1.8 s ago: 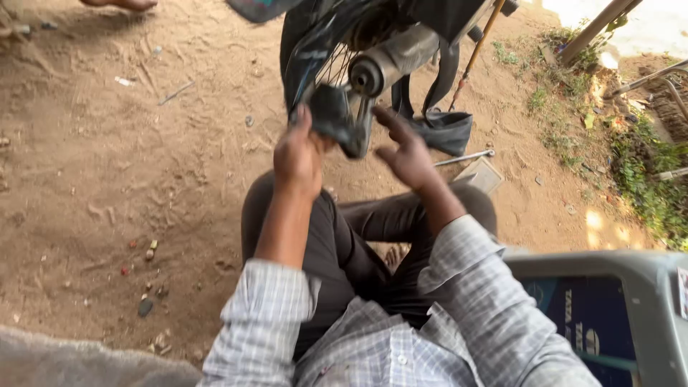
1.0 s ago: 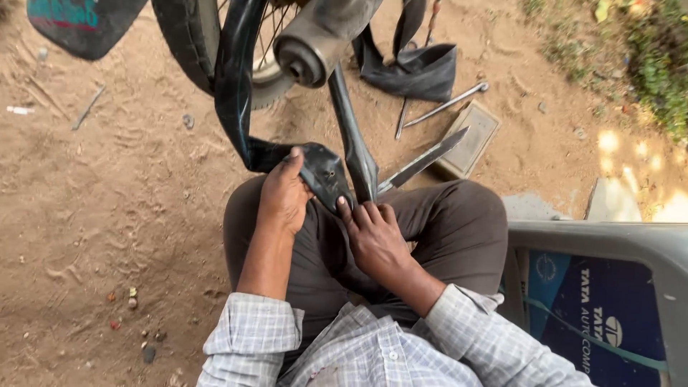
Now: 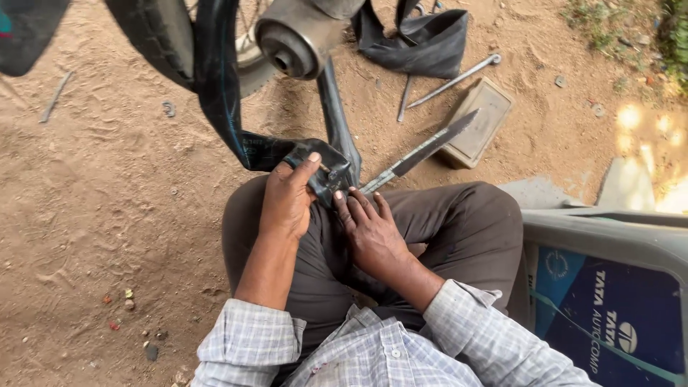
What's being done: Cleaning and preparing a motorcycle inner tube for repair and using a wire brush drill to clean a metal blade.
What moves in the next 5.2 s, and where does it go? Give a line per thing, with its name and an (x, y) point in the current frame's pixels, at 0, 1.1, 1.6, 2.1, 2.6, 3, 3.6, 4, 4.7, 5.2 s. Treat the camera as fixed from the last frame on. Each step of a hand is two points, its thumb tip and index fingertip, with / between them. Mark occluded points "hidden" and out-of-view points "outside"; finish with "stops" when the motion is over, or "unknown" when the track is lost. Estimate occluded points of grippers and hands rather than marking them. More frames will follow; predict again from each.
black motorcycle inner tube with teal lettering: (317, 159) (242, 244) (261, 235) (279, 226) (283, 166) (277, 166) (290, 170) stops
long metal knife blade: (421, 152) (400, 163) (569, 112) (491, 206) (364, 162) (372, 172) (364, 177) (362, 180) (342, 171) (374, 221)
left hand: (315, 156)/(321, 155) (225, 258)/(254, 239) unknown
right hand: (349, 231)/(340, 191) (397, 162)/(397, 164) (531, 138)/(526, 131) (482, 223)/(457, 210) (365, 196)/(344, 180) (374, 202)/(360, 205) (376, 217)/(370, 207) (373, 219)/(379, 170) (365, 217)/(363, 170) (389, 260)/(388, 215)

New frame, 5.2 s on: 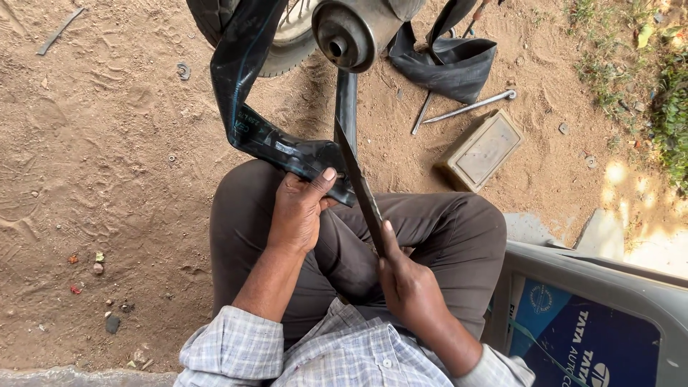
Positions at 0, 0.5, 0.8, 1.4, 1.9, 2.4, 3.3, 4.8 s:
black motorcycle inner tube with teal lettering: (305, 156) (306, 155) (305, 154) (306, 156) (311, 159) (312, 158) (327, 155) (411, 177)
long metal knife blade: (376, 223) (361, 166) (353, 160) (390, 240) (373, 177) (375, 158) (415, 179) (505, 170)
left hand: (332, 171)/(332, 167) (330, 171)/(331, 160) (330, 170)/(330, 163) (326, 169)/(328, 159) (336, 177)/(335, 160) (326, 169)/(339, 165) (361, 163)/(365, 159) (401, 221)/(388, 165)
right hand: (382, 264)/(392, 219) (366, 216)/(380, 168) (360, 213)/(376, 165) (392, 274)/(405, 229) (377, 222)/(396, 174) (379, 210)/(401, 161) (398, 217)/(437, 178) (442, 210)/(455, 195)

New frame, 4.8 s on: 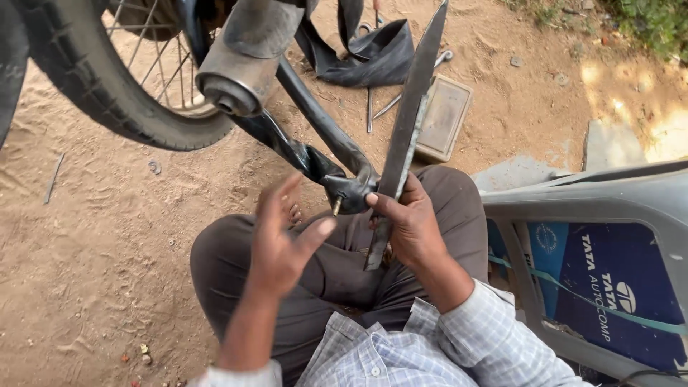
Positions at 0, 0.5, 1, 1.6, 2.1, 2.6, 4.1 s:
black motorcycle inner tube with teal lettering: (331, 180) (340, 200) (334, 186) (334, 217) (339, 221) (368, 216) (364, 211)
long metal knife blade: (407, 134) (401, 129) (397, 137) (363, 154) (406, 151) (414, 207) (412, 215)
left hand: (327, 224)/(301, 180) (362, 231)/(328, 203) (339, 208)/(325, 196) (364, 238)/(357, 227) (374, 250)/(372, 242) (402, 256)/(406, 243) (398, 250)/(405, 232)
right hand: (372, 195)/(379, 176) (376, 199)/(382, 180) (370, 187)/(377, 171) (364, 207)/(371, 193) (414, 207)/(413, 199) (425, 260)/(442, 210) (427, 273)/(440, 231)

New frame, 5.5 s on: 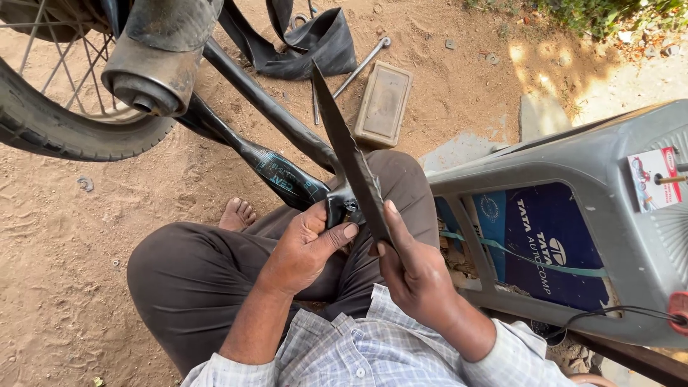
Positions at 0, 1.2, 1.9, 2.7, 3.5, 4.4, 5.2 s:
black motorcycle inner tube with teal lettering: (323, 196) (322, 193) (319, 192) (325, 177) (345, 174) (355, 164) (350, 162)
long metal knife blade: (364, 188) (369, 188) (371, 230) (393, 195) (420, 193) (396, 188) (391, 180)
left hand: (353, 228)/(362, 216) (348, 225)/(360, 213) (343, 221)/(356, 205) (337, 185)/(345, 184) (377, 183)/(376, 176) (367, 181)/(371, 174) (365, 176)/(368, 171)
right hand: (381, 249)/(391, 200) (383, 250)/(395, 204) (386, 278)/(390, 233) (393, 221)/(389, 202) (415, 223)/(437, 184) (392, 223)/(414, 176) (388, 209)/(411, 162)

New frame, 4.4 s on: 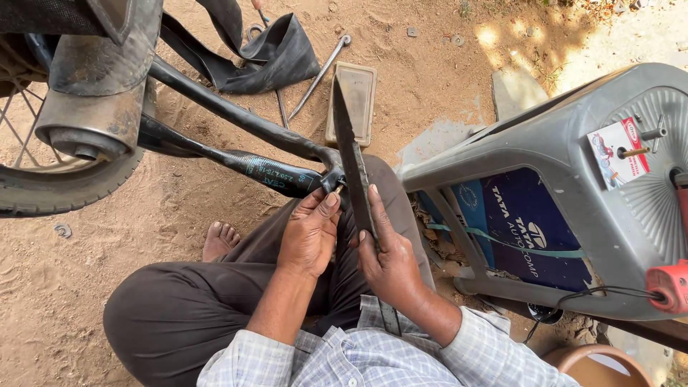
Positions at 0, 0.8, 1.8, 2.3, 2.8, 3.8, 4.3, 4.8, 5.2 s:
long metal knife blade: (361, 199) (353, 193) (354, 198) (373, 178) (353, 198) (349, 205) (359, 194) (349, 203) (341, 195)
left hand: (332, 196)/(335, 188) (330, 190)/(332, 185) (326, 195)/(329, 190) (309, 197)/(318, 191) (301, 197)/(310, 195) (313, 203)/(318, 198) stops
right hand: (363, 235)/(377, 184) (356, 221)/(370, 171) (357, 235)/(372, 184) (371, 218)/(389, 168) (358, 244)/(378, 192) (351, 251)/(365, 203) (357, 240)/(377, 188) (352, 249)/(368, 200) (344, 239)/(360, 189)

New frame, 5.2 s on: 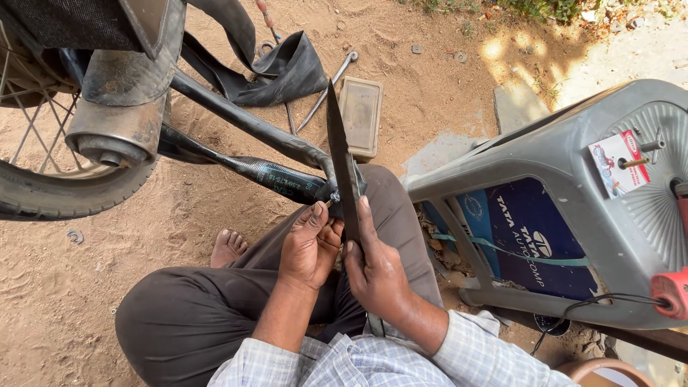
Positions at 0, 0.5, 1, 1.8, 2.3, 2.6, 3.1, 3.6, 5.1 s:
black motorcycle inner tube with teal lettering: (318, 190) (317, 192) (317, 191) (314, 192) (315, 194) (314, 194) (306, 205) (298, 196) (147, 330)
long metal knife blade: (349, 202) (357, 200) (349, 208) (349, 203) (368, 201) (369, 203) (373, 202) (368, 210) (113, 262)
left hand: (319, 205)/(328, 205) (314, 204)/(328, 202) (315, 204)/(328, 205) (309, 203)/(327, 203) (309, 205)/(323, 203) (316, 208)/(325, 201) (332, 213)/(329, 197) (318, 182)/(323, 182) (134, 365)/(137, 380)
right hand: (352, 244)/(368, 196) (359, 245)/(377, 198) (354, 253)/(368, 207) (353, 249)/(368, 202) (365, 247)/(388, 196) (367, 244)/(388, 194) (370, 237)/(371, 214) (365, 239)/(364, 218) (168, 314)/(144, 285)

